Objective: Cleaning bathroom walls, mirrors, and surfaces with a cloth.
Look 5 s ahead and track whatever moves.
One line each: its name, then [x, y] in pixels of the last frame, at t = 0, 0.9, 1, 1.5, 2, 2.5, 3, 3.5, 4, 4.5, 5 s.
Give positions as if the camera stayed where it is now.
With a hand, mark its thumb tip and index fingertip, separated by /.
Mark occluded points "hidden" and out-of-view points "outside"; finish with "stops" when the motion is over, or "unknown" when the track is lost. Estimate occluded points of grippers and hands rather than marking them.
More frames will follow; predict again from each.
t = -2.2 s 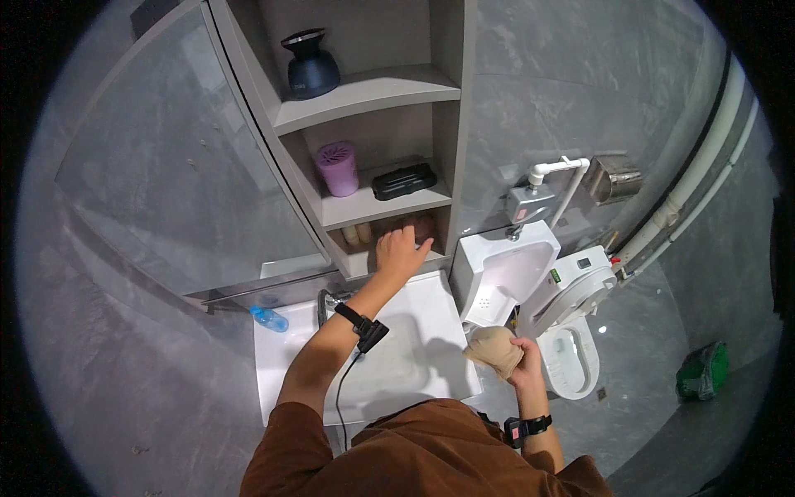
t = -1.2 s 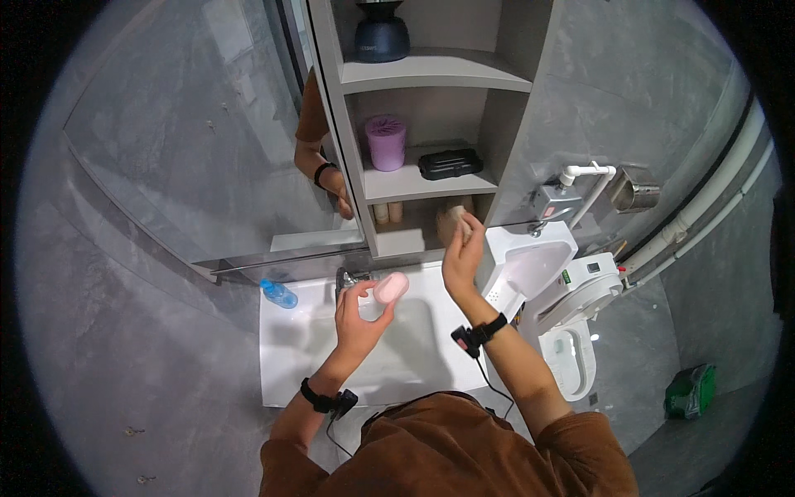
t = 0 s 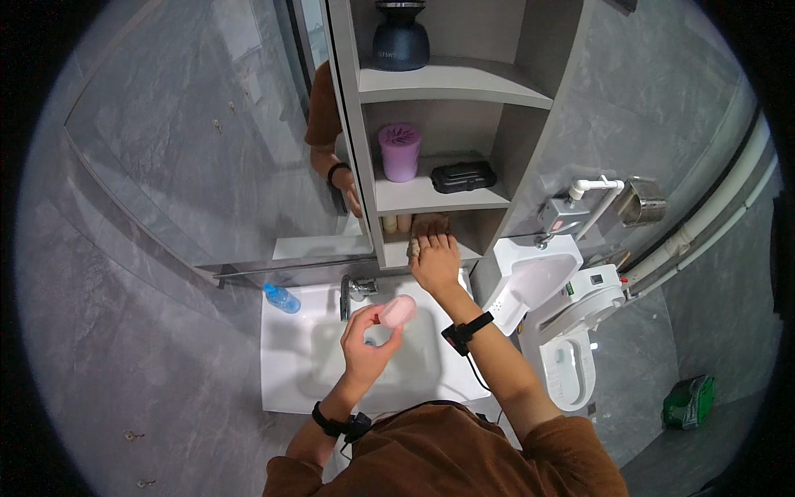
beige cloth: [429, 229] [488, 328] [497, 331] [493, 337] [492, 345] [496, 346] [487, 337] [482, 335] [487, 318] [454, 249] [418, 240]
pink soap bar: [397, 311] [466, 231] stops
pair of small beige bottles: [396, 224] [396, 224] [396, 224] [396, 224] [406, 217] [420, 216] [434, 228] [429, 234] [431, 239] [435, 264] [406, 329]
left hand: [397, 326]/[382, 305] [473, 239]/[457, 228] [477, 238]/[462, 228] [438, 223]/[422, 218] [423, 207]/[415, 210] [444, 204]/[425, 199] [458, 207]/[441, 196] [445, 211]/[429, 211] [435, 247]/[436, 240] [442, 273]/[433, 263] [417, 328]/[405, 315]
right hand: [417, 246]/[424, 238] [507, 318]/[496, 313] [517, 322]/[505, 317] [509, 327]/[500, 325] [511, 330]/[499, 330] [512, 333]/[502, 331] [504, 325]/[493, 324] [498, 321]/[488, 323] [508, 313]/[499, 306] [465, 264]/[470, 232] [425, 260]/[422, 238]

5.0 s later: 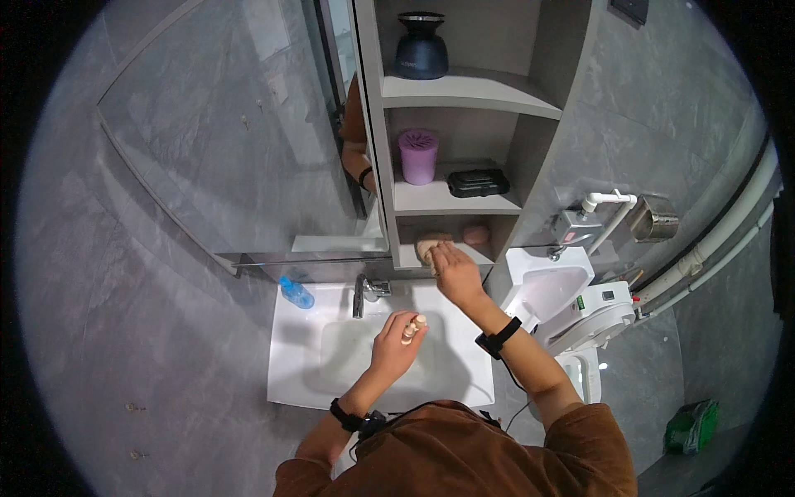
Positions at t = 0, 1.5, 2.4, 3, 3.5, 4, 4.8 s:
beige cloth: [431, 245] [417, 231] [434, 242] [485, 332] [503, 342] [498, 354] [485, 354]
pair of small beige bottles: [412, 328] [401, 319] [406, 331] [436, 243] [452, 233] [435, 235] [435, 235]
left hand: [423, 326]/[413, 312] [413, 319]/[404, 303] [407, 321]/[396, 308] [434, 242]/[424, 238] [446, 233]/[429, 219] [449, 275]/[425, 253] [447, 266]/[439, 251]
right hand: [437, 264]/[435, 243] [438, 204]/[426, 191] [442, 220]/[437, 215] [504, 316]/[494, 307] [521, 334]/[512, 326] [516, 341]/[508, 335] [501, 345]/[491, 338]

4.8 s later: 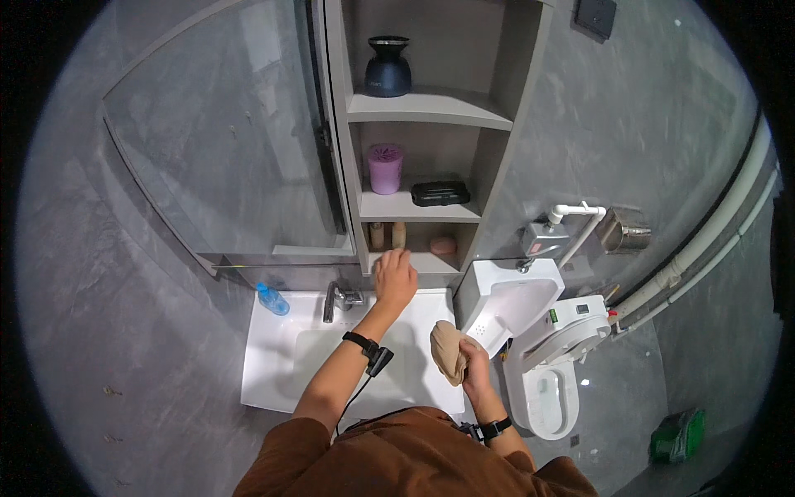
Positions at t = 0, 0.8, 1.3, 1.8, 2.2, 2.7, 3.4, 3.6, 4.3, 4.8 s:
beige cloth: [447, 350] [457, 334] [436, 255] [444, 242] [436, 230] [447, 235] [415, 239] [423, 259] [469, 372] [440, 358]
pink soap bar: [442, 245] [444, 242] [397, 262] [392, 260] [381, 272] [395, 277] [390, 267] [401, 256] [436, 241] [434, 243]
left hand: [409, 265]/[401, 251] [446, 256]/[439, 246] [401, 265]/[390, 244] [399, 266]/[388, 244] [386, 278]/[378, 258] [397, 286]/[391, 266] [392, 275]/[379, 257] [404, 266]/[395, 246] [439, 251]/[431, 247] [423, 351]/[430, 353]
right hand: [462, 341]/[454, 335] [468, 335]/[461, 322] [446, 256]/[442, 246] [447, 240]/[448, 231] [443, 214]/[447, 203] [458, 227]/[460, 213] [410, 257]/[413, 248] [420, 274]/[419, 257] [476, 362]/[477, 356] [450, 344]/[443, 348]

